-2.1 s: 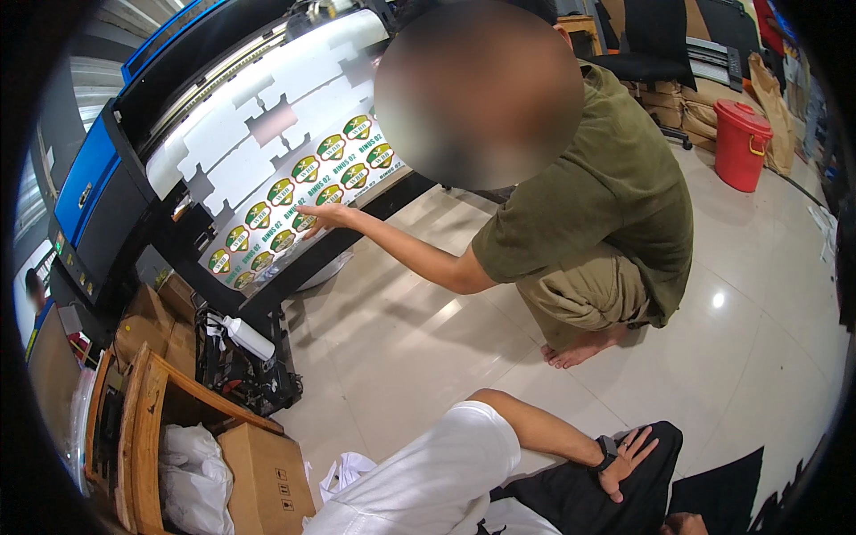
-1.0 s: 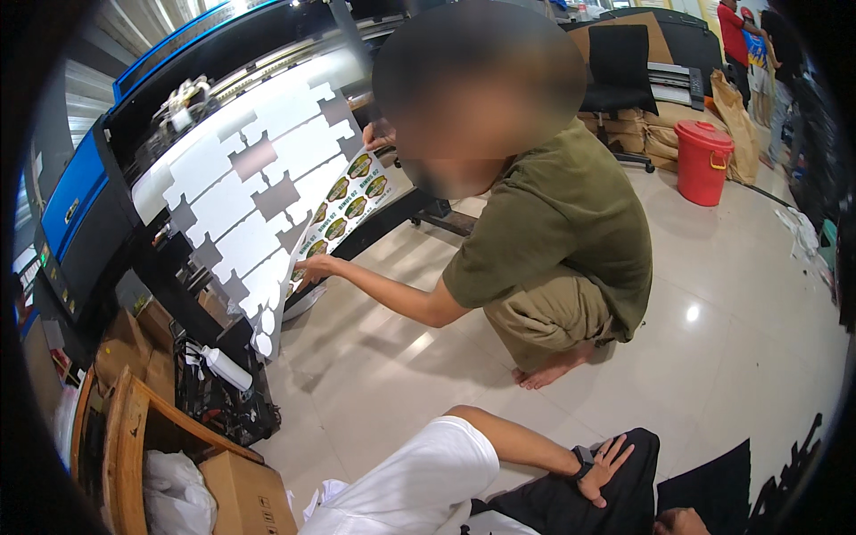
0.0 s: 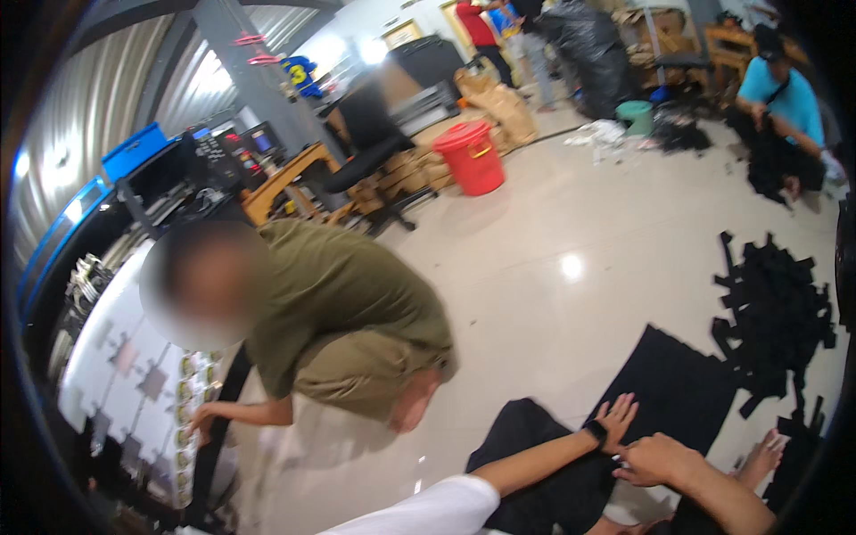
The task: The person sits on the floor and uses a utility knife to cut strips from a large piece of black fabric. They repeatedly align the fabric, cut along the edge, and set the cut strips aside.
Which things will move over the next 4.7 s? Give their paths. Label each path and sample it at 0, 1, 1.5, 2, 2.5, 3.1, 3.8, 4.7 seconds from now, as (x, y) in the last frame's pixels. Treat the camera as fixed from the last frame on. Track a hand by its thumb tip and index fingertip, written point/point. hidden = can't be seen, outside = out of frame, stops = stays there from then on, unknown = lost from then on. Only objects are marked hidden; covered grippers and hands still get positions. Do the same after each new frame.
left hand: (626, 452)/(636, 402) (639, 419)/(633, 382) (663, 412)/(669, 376) (668, 385)/(672, 360) (666, 381)/(672, 359) (667, 389)/(677, 374) (667, 389)/(671, 382) (670, 395)/(673, 377)
right hand: (620, 479)/(634, 469) (730, 506)/(744, 496) (685, 415)/(697, 415) (694, 370)/(702, 383) (705, 384)/(717, 388) (678, 392)/(679, 383) (678, 385)/(680, 386) (680, 385)/(683, 388)

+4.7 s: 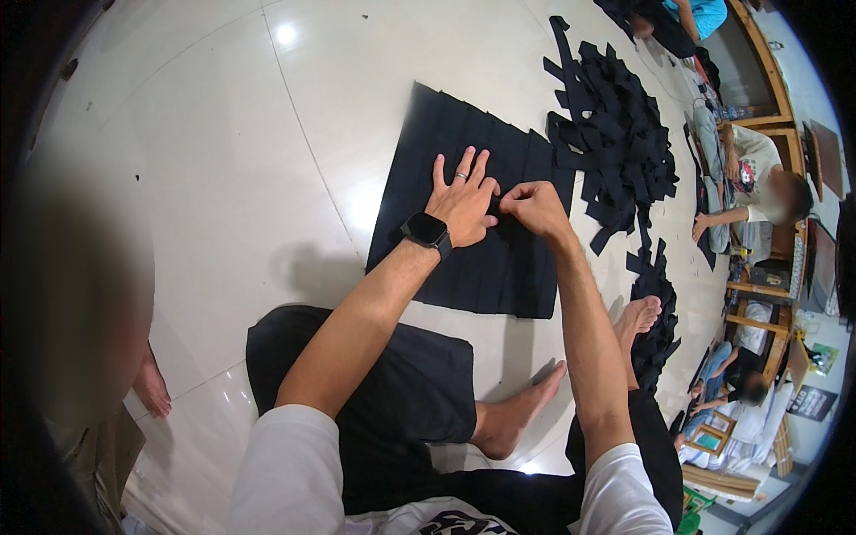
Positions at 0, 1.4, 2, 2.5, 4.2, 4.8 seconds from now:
left hand: (490, 220)/(490, 192) (491, 271)/(513, 213) (476, 305)/(514, 225) (503, 291)/(538, 272) (491, 315)/(523, 292) (496, 321)/(527, 291)
right hand: (504, 205)/(507, 208) (497, 290)/(501, 287) (511, 300)/(511, 291) (517, 308)/(518, 295) (507, 328)/(509, 319) (508, 317)/(504, 318)

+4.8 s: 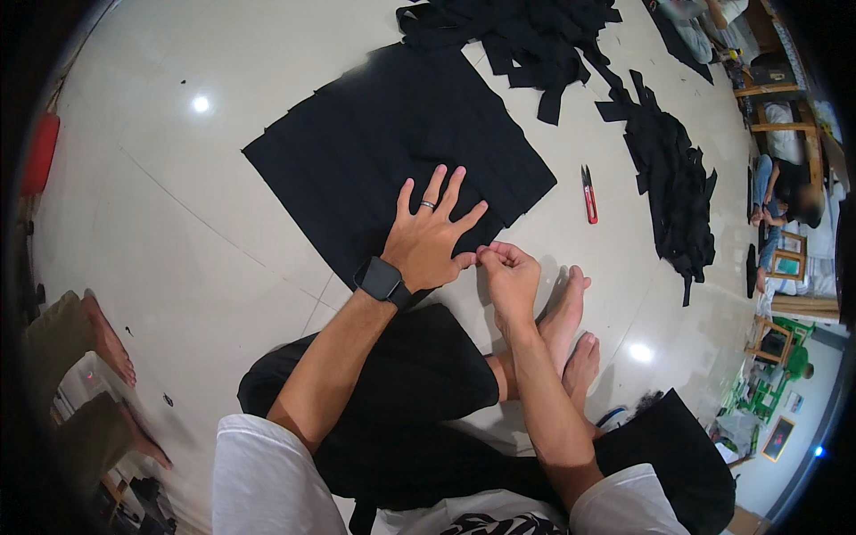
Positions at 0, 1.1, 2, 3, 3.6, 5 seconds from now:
red-handled thread snips: (588, 195) (588, 195) (586, 192) (473, 160) (464, 144) (462, 142)
left hand: (470, 255)/(485, 207) (476, 253)/(483, 198) (476, 242)/(449, 157) (445, 211)/(398, 132) (413, 175)/(397, 134) (405, 158)/(403, 142)
right hand: (482, 244)/(483, 245) (489, 242)/(487, 241) (583, 196)/(591, 193) (454, 174)/(477, 171) (452, 154)/(469, 162) (462, 142)/(471, 151)

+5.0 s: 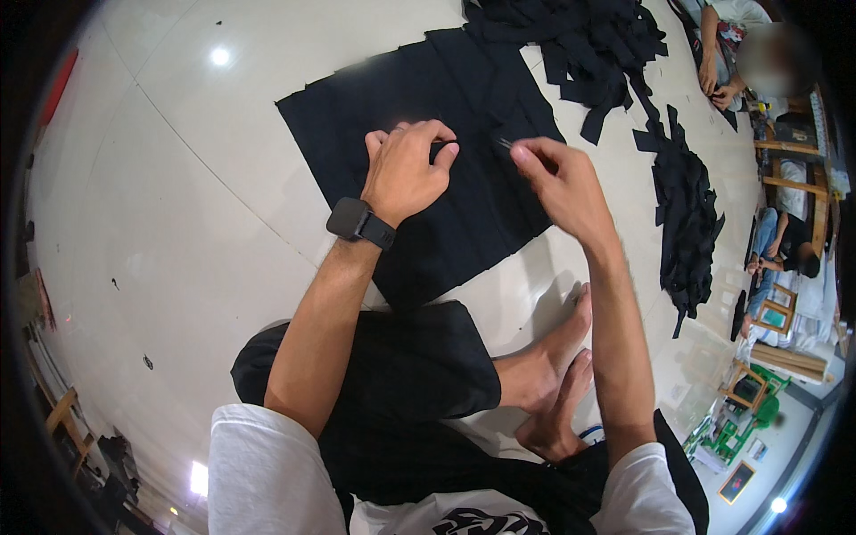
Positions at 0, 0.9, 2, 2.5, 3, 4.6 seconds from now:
red-handled thread snips: (519, 151) (520, 269) stops
left hand: (449, 153)/(448, 136) (485, 240)/(499, 178) unknown
right hand: (516, 150)/(517, 160) (518, 260)/(511, 278) (517, 252)/(508, 268) (520, 254)/(510, 271) (522, 251)/(511, 270) (526, 258)/(512, 280)

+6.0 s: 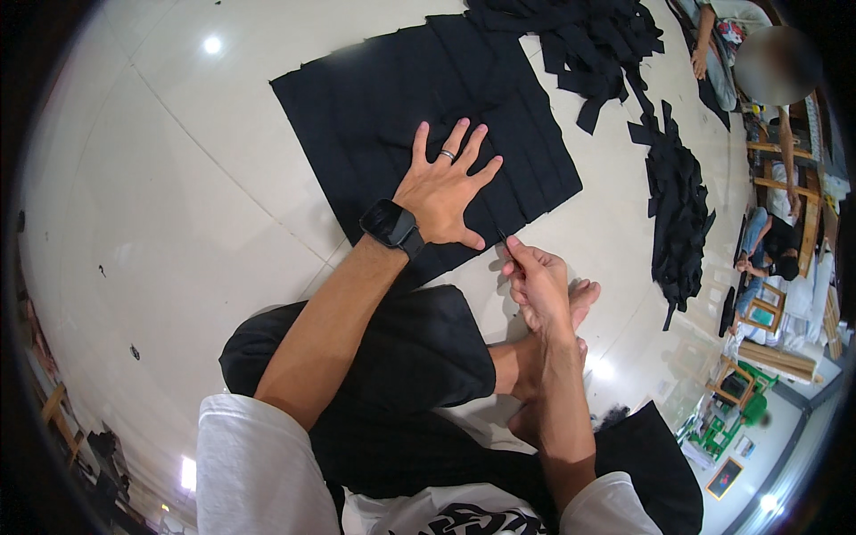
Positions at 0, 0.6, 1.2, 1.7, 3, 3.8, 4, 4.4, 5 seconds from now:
red-handled thread snips: (511, 250) (500, 230) (497, 223) (496, 218) (558, 231) (579, 235) stops
left hand: (478, 242)/(496, 160) (480, 238)/(497, 159) (482, 233)/(498, 160) (481, 219)/(497, 158) (472, 200)/(493, 158) (472, 205)/(487, 146) stops
right hand: (513, 236)/(504, 256) (505, 224)/(501, 241) (504, 217)/(501, 237) (503, 211)/(499, 229) (559, 230)/(560, 240) (501, 201)/(510, 198) (507, 198)/(515, 195) (487, 212)/(484, 204) (490, 200)/(486, 202)

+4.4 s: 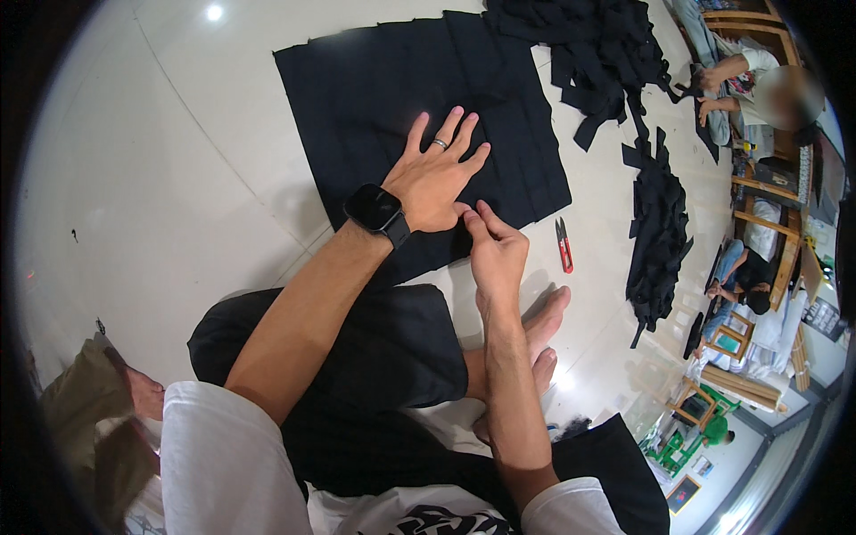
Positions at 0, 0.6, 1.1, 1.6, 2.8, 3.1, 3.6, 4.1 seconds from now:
red-handled thread snips: (563, 247) (563, 247) (564, 244) (564, 240) (482, 218) stops
left hand: (457, 206)/(483, 148) (461, 209)/(483, 148) (463, 197)/(481, 145) (461, 169)/(479, 126) (457, 159)/(466, 123) stops
right hand: (473, 214)/(471, 206) (478, 202)/(474, 204) (522, 217)/(521, 214) (555, 229)/(554, 230) (491, 216)/(479, 227) stops

